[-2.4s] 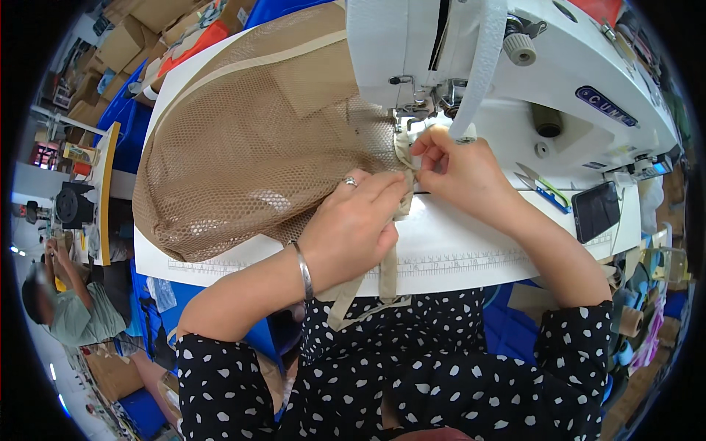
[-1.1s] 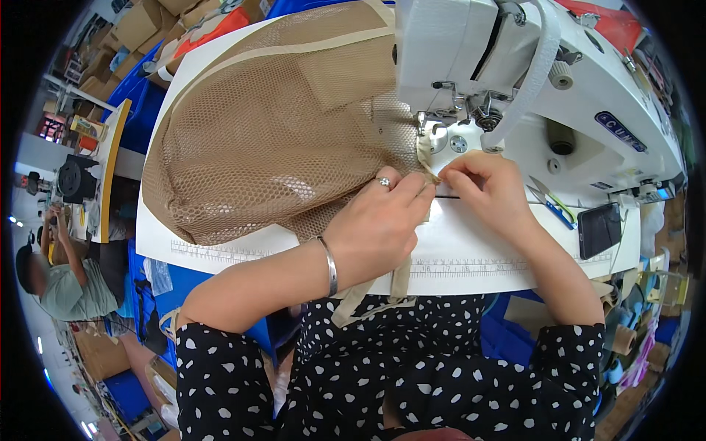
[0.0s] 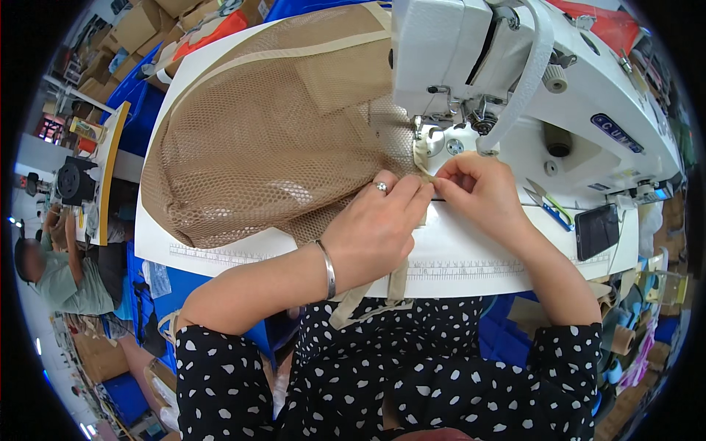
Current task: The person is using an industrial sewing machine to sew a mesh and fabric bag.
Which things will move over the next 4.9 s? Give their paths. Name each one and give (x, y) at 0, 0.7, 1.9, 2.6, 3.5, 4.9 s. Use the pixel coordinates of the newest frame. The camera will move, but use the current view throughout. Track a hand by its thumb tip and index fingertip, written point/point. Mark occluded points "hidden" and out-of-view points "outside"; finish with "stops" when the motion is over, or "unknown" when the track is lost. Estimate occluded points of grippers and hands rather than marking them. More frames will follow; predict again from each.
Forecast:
left hand: (398, 232)/(424, 186) (399, 232)/(423, 190) (405, 237)/(419, 195) (401, 245)/(420, 208) (396, 238)/(419, 193) (397, 238)/(419, 193)
right hand: (438, 185)/(444, 183) (439, 183)/(440, 180) (434, 196)/(430, 184) (449, 197)/(434, 175) (436, 194)/(430, 176) (437, 187)/(443, 188)

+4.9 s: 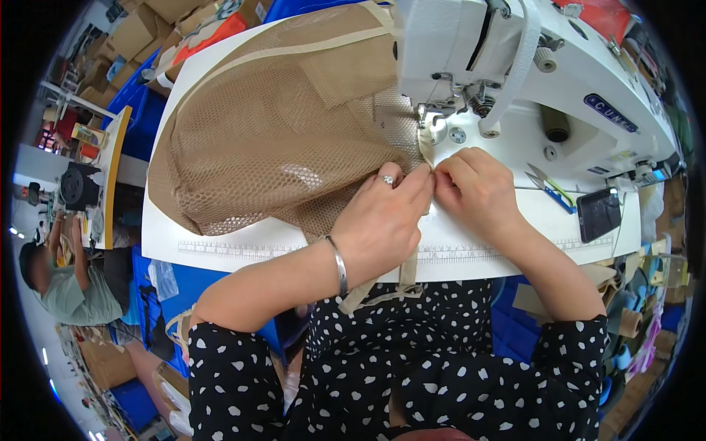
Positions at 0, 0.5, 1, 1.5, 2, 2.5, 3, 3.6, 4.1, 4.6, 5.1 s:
tan mesh bag with beige straps: (289, 130) (288, 131) (291, 131) (290, 130) (289, 130) (287, 132) (287, 131) (286, 132) (287, 136) (293, 141) (305, 134)
left hand: (405, 225)/(424, 181) (407, 225)/(426, 179) (410, 226)/(428, 180) (411, 225)/(427, 181) (409, 225)/(425, 183) (409, 229)/(423, 186) (409, 231)/(425, 195) (414, 236)/(428, 201) (419, 237)/(427, 213) (388, 169)/(401, 167) (402, 190)/(414, 168)
right hand: (441, 174)/(447, 175) (443, 172)/(451, 175) (447, 176)/(450, 172) (447, 180)/(445, 172) (448, 187)/(438, 172) (446, 192)/(430, 170) (437, 182)/(434, 171) (439, 193)/(429, 174) (449, 197)/(431, 179) (431, 176)/(427, 171) (425, 169)/(421, 164)

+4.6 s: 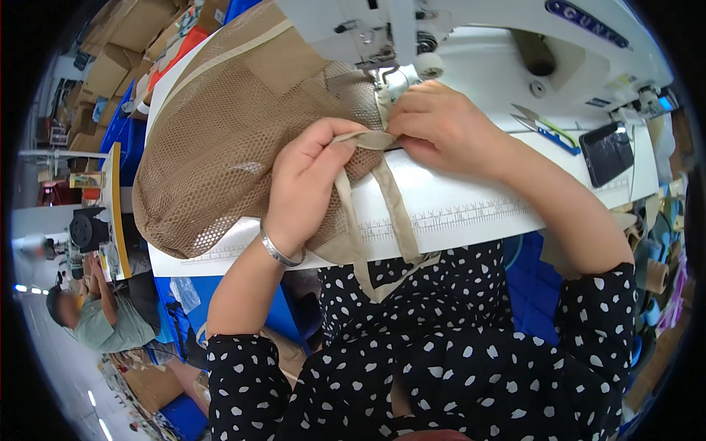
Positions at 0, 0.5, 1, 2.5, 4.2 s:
tan mesh bag with beige straps: (248, 138) (255, 129) (252, 125) (252, 111) (250, 106)
left hand: (348, 142)/(365, 136) (372, 160)/(377, 134) (373, 172)/(387, 146) (388, 172)/(393, 132) (386, 148)/(390, 112)
right hand: (403, 139)/(397, 135) (394, 132)/(388, 128) (411, 140)/(396, 127) (421, 117)/(399, 94) (433, 117)/(400, 98)

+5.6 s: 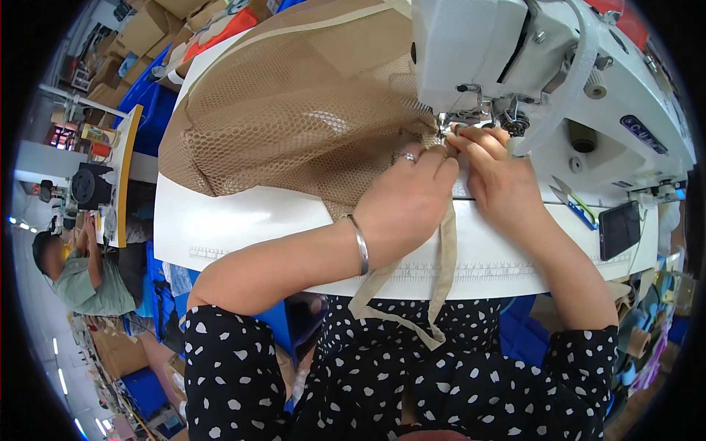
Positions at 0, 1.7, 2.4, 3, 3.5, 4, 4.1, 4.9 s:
tan mesh bag with beige straps: (307, 105) (311, 100) (312, 103) (311, 101) (311, 106) (309, 108) (309, 108) (344, 62)
left hand: (436, 200)/(449, 167) (430, 198)/(443, 168) (432, 195)/(445, 164) (434, 193)/(446, 159) (431, 196)/(444, 166) (432, 200)/(446, 169) (433, 200)/(447, 170) (401, 165)/(437, 144)
right hand: (474, 168)/(455, 142) (477, 171)/(453, 145) (501, 124)/(499, 138) (515, 108)/(500, 135) (515, 109)/(493, 127) (494, 122)/(490, 130) (479, 139)/(474, 131) (480, 178)/(471, 152)

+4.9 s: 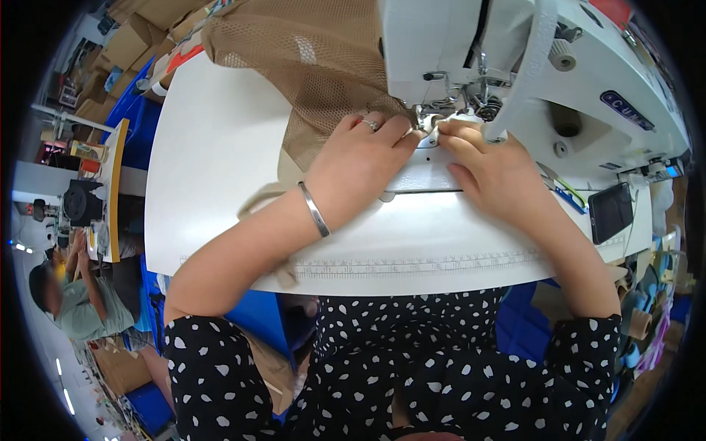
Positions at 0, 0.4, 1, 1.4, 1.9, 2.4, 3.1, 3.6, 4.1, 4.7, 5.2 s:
blue and green thread snips: (566, 193) (557, 185) (565, 195) (565, 195) (565, 195) (551, 185) (521, 189) (443, 148) (438, 147) (436, 143) (473, 150)
left hand: (382, 161)/(417, 138) (390, 164)/(420, 134) (393, 164)/(420, 132) (400, 163)/(417, 133) (390, 167)/(418, 132) (394, 170)/(420, 140) (394, 172)/(419, 143) (400, 171)/(421, 143) (401, 172)/(420, 142) (401, 164)/(421, 134) (401, 160)/(422, 128)
right hand: (463, 170)/(453, 144) (562, 208)/(568, 182) (478, 174)/(469, 152) (452, 147)/(437, 129) (454, 151)/(438, 129) (561, 203)/(558, 181) (521, 192)/(525, 177) (447, 156)/(453, 142) (445, 156)/(451, 136) (447, 156)/(452, 133) (475, 165)/(484, 140)

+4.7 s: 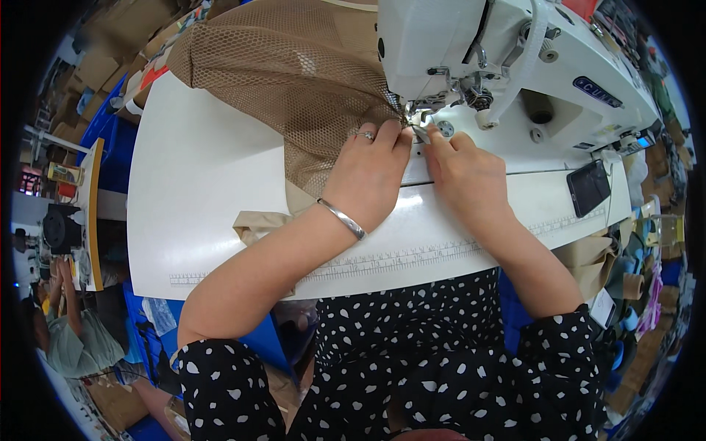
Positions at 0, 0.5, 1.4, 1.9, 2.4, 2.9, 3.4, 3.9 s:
tan mesh bag with beige straps: (307, 77) (305, 75) (311, 53) (317, 51) (328, 42) stops
blue and green thread snips: (426, 137) (459, 142) (522, 152) stops
left hand: (389, 162)/(405, 132) (388, 159)/(406, 127) (370, 143)/(399, 133) (362, 139)/(397, 128) (363, 135)/(392, 136) (360, 132)/(396, 137) (364, 131)/(392, 134) (366, 128)/(394, 127)
right hand: (432, 150)/(434, 129) (458, 158)/(465, 133) (441, 147)/(420, 133) (437, 143)/(416, 137) (448, 147)/(418, 131) (458, 146)/(419, 132) (455, 144)/(418, 132) (452, 145)/(420, 127)

